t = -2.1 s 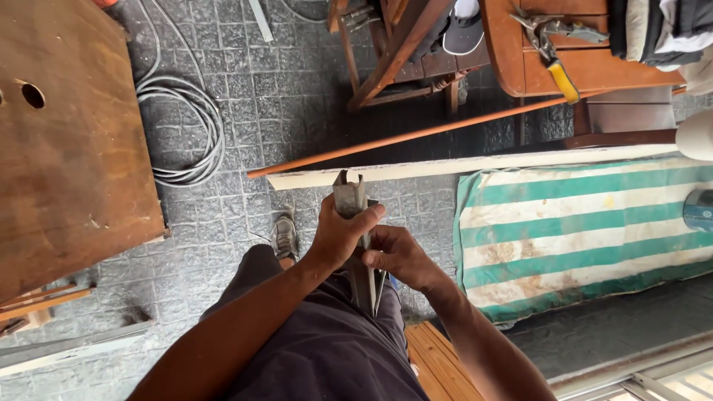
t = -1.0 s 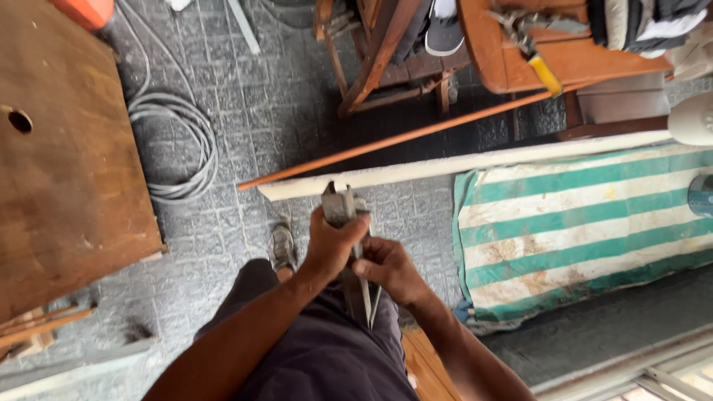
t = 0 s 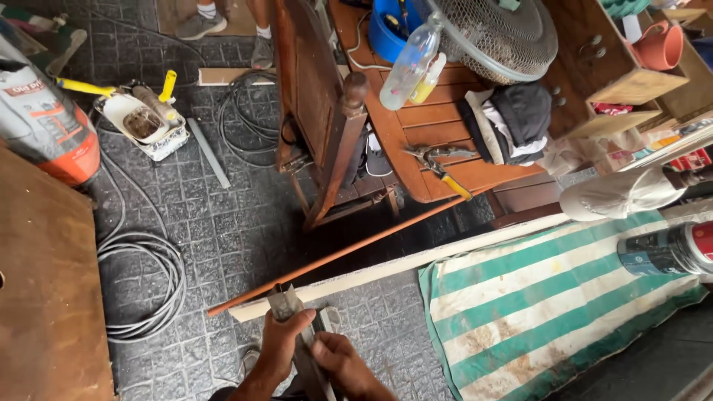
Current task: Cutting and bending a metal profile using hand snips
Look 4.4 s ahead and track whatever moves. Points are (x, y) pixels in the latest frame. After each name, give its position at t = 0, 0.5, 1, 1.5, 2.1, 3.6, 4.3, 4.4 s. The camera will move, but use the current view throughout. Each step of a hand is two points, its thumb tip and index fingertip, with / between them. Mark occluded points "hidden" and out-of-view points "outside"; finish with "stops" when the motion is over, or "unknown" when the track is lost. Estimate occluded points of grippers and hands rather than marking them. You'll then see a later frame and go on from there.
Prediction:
bent grey metal profile: (308, 356) (315, 362) (317, 359) (320, 362) (332, 299) (262, 346) (312, 321) (329, 303)
left hand: (313, 313)/(304, 320) (329, 314)/(317, 312) (326, 301)/(315, 308) (328, 302)/(318, 306) (353, 320)/(335, 266) (334, 370)/(308, 341) (388, 311)/(372, 313) (401, 293)/(383, 296)
right hand: (312, 344)/(301, 352) (301, 372)/(314, 361) (309, 356)/(318, 349) (314, 349)/(324, 353) (331, 299)/(336, 289) (344, 342)/(350, 306) (399, 261)/(404, 265) (409, 240)/(414, 246)

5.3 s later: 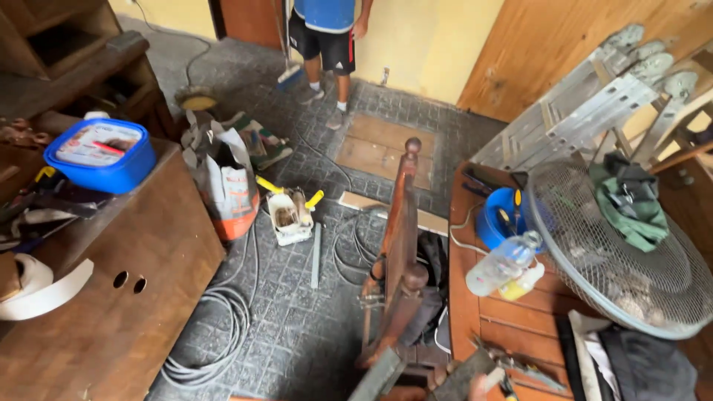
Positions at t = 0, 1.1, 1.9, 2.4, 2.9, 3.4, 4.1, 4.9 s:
bent grey metal profile: (429, 384) outside outside (415, 377) outside outside outside outside
left hand: (432, 351)/(430, 342) outside outside (446, 389)/outside outside/(425, 393) outside/(460, 390) outside outside
right hand: (480, 396)/(458, 379) (494, 362)/(451, 378) (492, 359)/(442, 361) outside/(438, 376) outside/(466, 394) outside (522, 376)/(537, 340) (493, 364)/(463, 356)

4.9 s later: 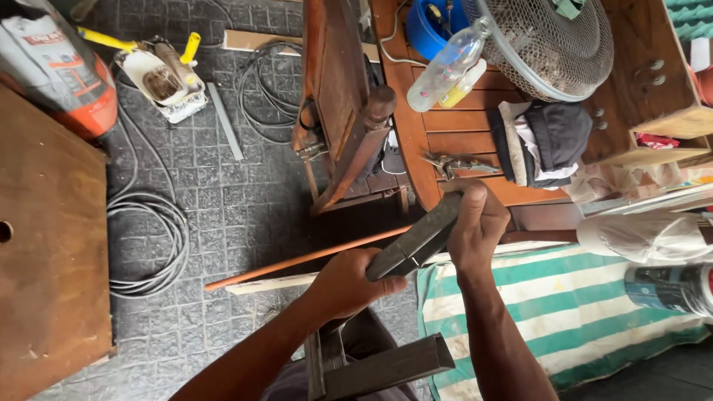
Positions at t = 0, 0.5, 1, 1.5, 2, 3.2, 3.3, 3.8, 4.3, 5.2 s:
bent grey metal profile: (345, 306) (341, 273) (372, 277) (313, 322) outside outside outside outside outside (270, 395)
yellow-handled tin snips: (449, 168) (449, 168) (450, 175) (415, 262) (379, 381) (412, 384) (406, 390) (406, 396) (432, 374) (399, 354)
left hand: (409, 282)/(387, 277) (366, 248)/(362, 256) (378, 246)/(394, 254) (358, 262)/(340, 259) (308, 390)/(292, 383) (313, 374)/(293, 338) (311, 373)/(301, 332) (307, 369)/(311, 327) (310, 373)/(284, 343) (309, 353)/(283, 332)
right hand: (484, 188)/(444, 188) (447, 209)/(468, 173) (462, 194)/(451, 156) (427, 301)/(410, 264) outside/(374, 364) outside/(399, 365) outside/(394, 377) outside/(391, 379) outside/(415, 366) (421, 378)/(413, 350)

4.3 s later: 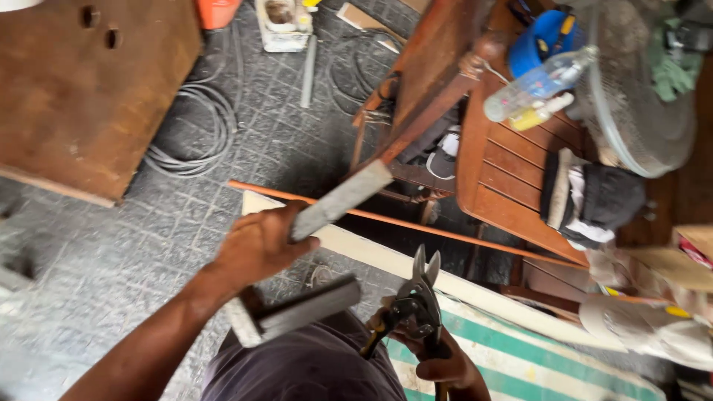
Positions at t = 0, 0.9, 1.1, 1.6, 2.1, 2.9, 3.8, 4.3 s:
bent grey metal profile: (273, 267) (267, 257) (256, 252) (254, 268) (277, 292) (294, 328) (270, 346) (265, 345)
yellow-handled tin snips: (417, 309) (387, 293) (370, 295) (390, 302) (370, 328) (364, 351) (340, 370) (342, 357)
left hand: (314, 248)/(302, 217) (316, 241)/(303, 212) (304, 235)/(289, 214) (278, 243)/(283, 215) (295, 274)/(309, 252) (315, 317)/(338, 280) (288, 332)/(321, 286) (284, 326)/(308, 285)
right hand: (411, 359)/(400, 304) (398, 321)/(398, 301) (380, 329)/(391, 292) (389, 331)/(376, 297) (365, 362)/(352, 333) (353, 383)/(342, 349) outside/(337, 346) (324, 398)/(345, 346)

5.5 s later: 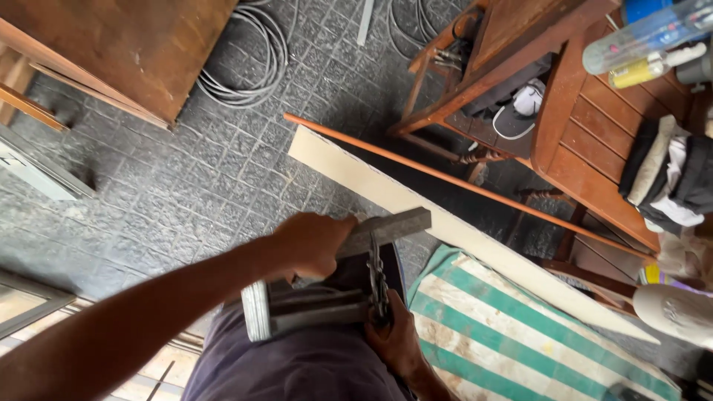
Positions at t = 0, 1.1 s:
right hand: (366, 319)/(379, 310) (377, 343)/(372, 282)

